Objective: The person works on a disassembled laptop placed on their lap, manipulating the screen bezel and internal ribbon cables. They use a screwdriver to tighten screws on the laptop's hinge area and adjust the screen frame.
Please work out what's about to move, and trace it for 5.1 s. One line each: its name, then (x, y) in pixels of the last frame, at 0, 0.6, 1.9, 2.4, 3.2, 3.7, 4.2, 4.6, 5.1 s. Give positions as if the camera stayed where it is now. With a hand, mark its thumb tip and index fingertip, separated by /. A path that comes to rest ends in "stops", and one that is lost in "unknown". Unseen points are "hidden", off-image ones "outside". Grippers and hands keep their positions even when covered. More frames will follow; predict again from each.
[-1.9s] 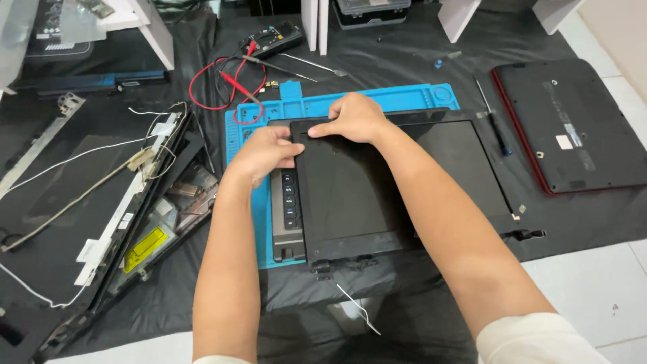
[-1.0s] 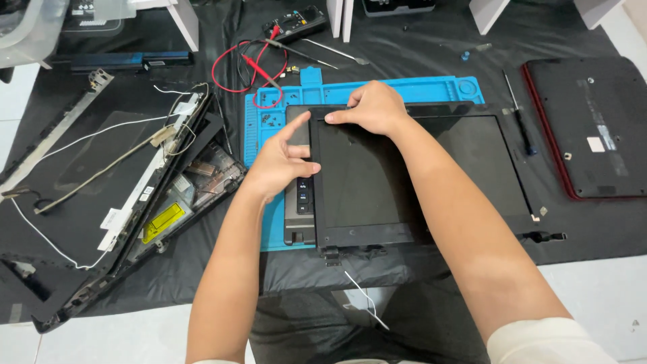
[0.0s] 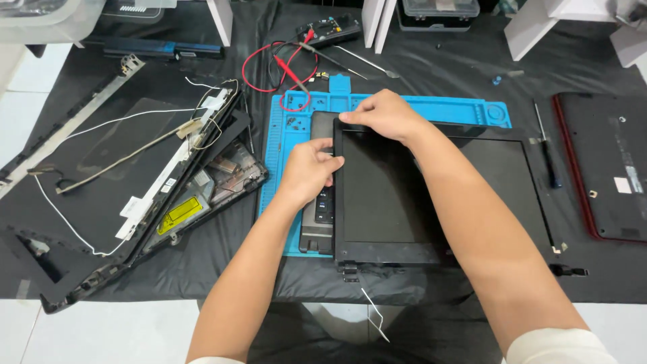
black Acer laptop screen assembly: (437, 192) (435, 191) (438, 195) (434, 193) (415, 194) (412, 196) (429, 186) (426, 187) (422, 189)
left hand: (342, 160)/(342, 147) (341, 181)/(338, 135) (339, 167)/(337, 131) (343, 167)/(338, 136) (338, 156)/(329, 135) (337, 158)/(325, 138) (456, 326)/(453, 311) (494, 257)/(499, 230) (490, 254)/(491, 233)
right hand: (342, 123)/(357, 127) (337, 125)/(359, 131) (363, 271)/(339, 216) (376, 278)/(368, 231) (520, 268)/(563, 246) (539, 284)/(576, 275) (515, 278)/(527, 277) (542, 285)/(538, 284) (526, 272)/(533, 275)

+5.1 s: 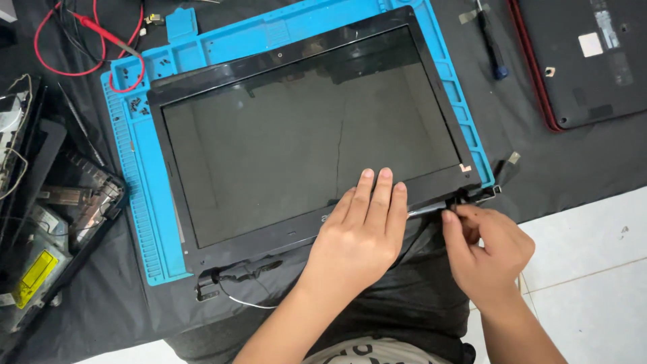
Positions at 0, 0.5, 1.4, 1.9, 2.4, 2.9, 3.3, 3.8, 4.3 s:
left hand: (394, 214)/(393, 186) (400, 211)/(390, 186) (391, 207)/(391, 191) (389, 210)/(393, 195) (444, 257)/(447, 231) (437, 228)/(454, 189) (433, 222)/(459, 184) (437, 224)/(458, 186) (439, 222)/(449, 182)
right hand: (451, 210)/(459, 212) (465, 199)/(471, 210) (469, 201)/(475, 214) (473, 198)/(472, 216) (458, 197)/(464, 207) (471, 195)/(473, 209) (479, 194)/(484, 203) (459, 212)/(465, 204) (457, 211)/(459, 204)

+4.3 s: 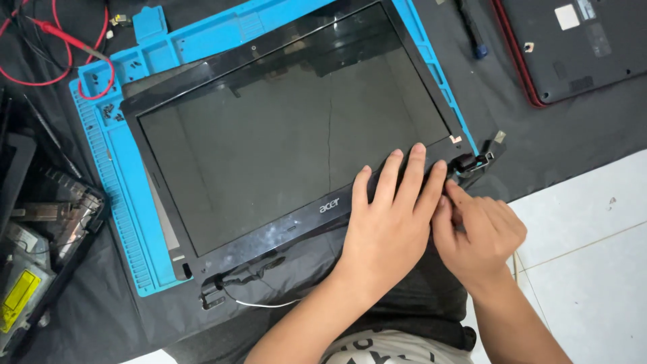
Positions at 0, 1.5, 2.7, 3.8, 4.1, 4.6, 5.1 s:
black Acer laptop screen assembly: (294, 131) (296, 136) (284, 153) (296, 149) (300, 149) (315, 137) (308, 144)
left hand: (431, 206)/(437, 164) (282, 346)/(247, 317) (212, 293)/(212, 288) (282, 266)/(282, 257) (293, 260)/(287, 252) (349, 232)/(348, 194) (377, 234)/(380, 201)
right hand: (447, 193)/(449, 185) (431, 184)/(434, 175) (324, 242)/(319, 229) (334, 237)/(334, 236) (349, 234)/(350, 224) (367, 239)/(365, 224) (439, 73)/(458, 68)

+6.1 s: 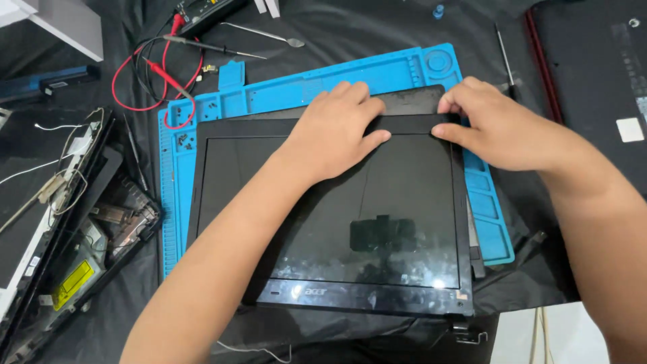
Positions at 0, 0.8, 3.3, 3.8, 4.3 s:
black Acer laptop screen assembly: (332, 212) (340, 192) (355, 187) (344, 188) (373, 179)
left hand: (384, 139)/(373, 113) (388, 107)/(378, 100) (224, 185)/(217, 116) (214, 180)/(213, 144) (218, 162)/(215, 138)
right hand: (438, 131)/(443, 110) (445, 87)/(444, 90) unknown

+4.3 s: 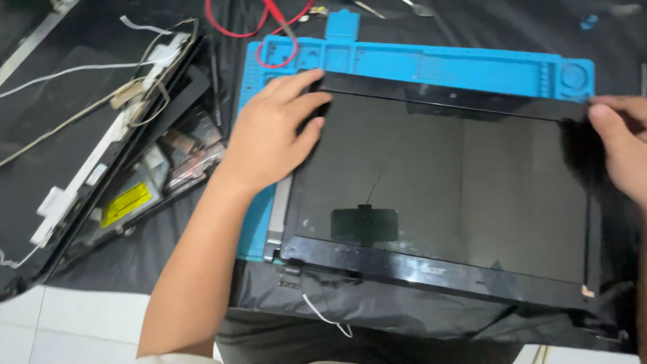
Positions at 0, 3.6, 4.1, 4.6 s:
black Acer laptop screen assembly: (450, 187) (530, 177) (450, 162) (447, 132)
left hand: (320, 125)/(324, 98) (343, 244)/(332, 191) (337, 267)/(326, 210) (341, 244)/(321, 199)

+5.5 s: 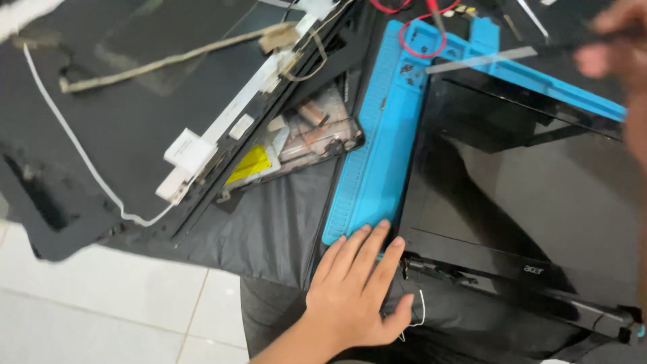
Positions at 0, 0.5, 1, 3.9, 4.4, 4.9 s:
black Acer laptop screen assembly: (531, 187) (566, 185) (564, 196) (573, 197) (505, 170) (497, 164)
long screwdriver with black and blue handle: hidden hidden (608, 356) hidden hidden outside
gray laptop base with keyboard: hidden hidden (628, 329) (608, 313) (511, 289) (511, 289)
left hand: (406, 290)/(396, 236) (579, 335)/(586, 288) (604, 337)/(615, 324) outside (616, 337)/outside (615, 334)/outside

